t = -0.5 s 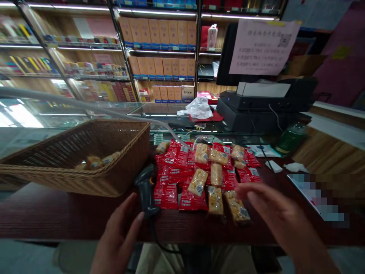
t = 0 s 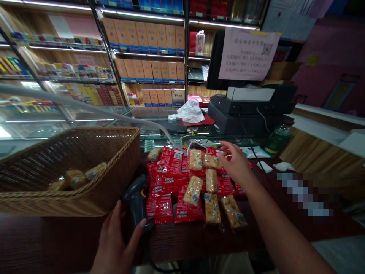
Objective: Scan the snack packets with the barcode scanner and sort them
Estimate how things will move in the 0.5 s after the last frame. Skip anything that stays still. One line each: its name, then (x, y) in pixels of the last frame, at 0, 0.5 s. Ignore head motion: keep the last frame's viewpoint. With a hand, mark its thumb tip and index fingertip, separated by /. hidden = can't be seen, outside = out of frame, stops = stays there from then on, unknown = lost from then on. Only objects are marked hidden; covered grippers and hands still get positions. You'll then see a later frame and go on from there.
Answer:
left hand: (143, 220)/(119, 201) (145, 213)/(124, 198)
right hand: (220, 153)/(220, 143) (247, 141)/(250, 135)

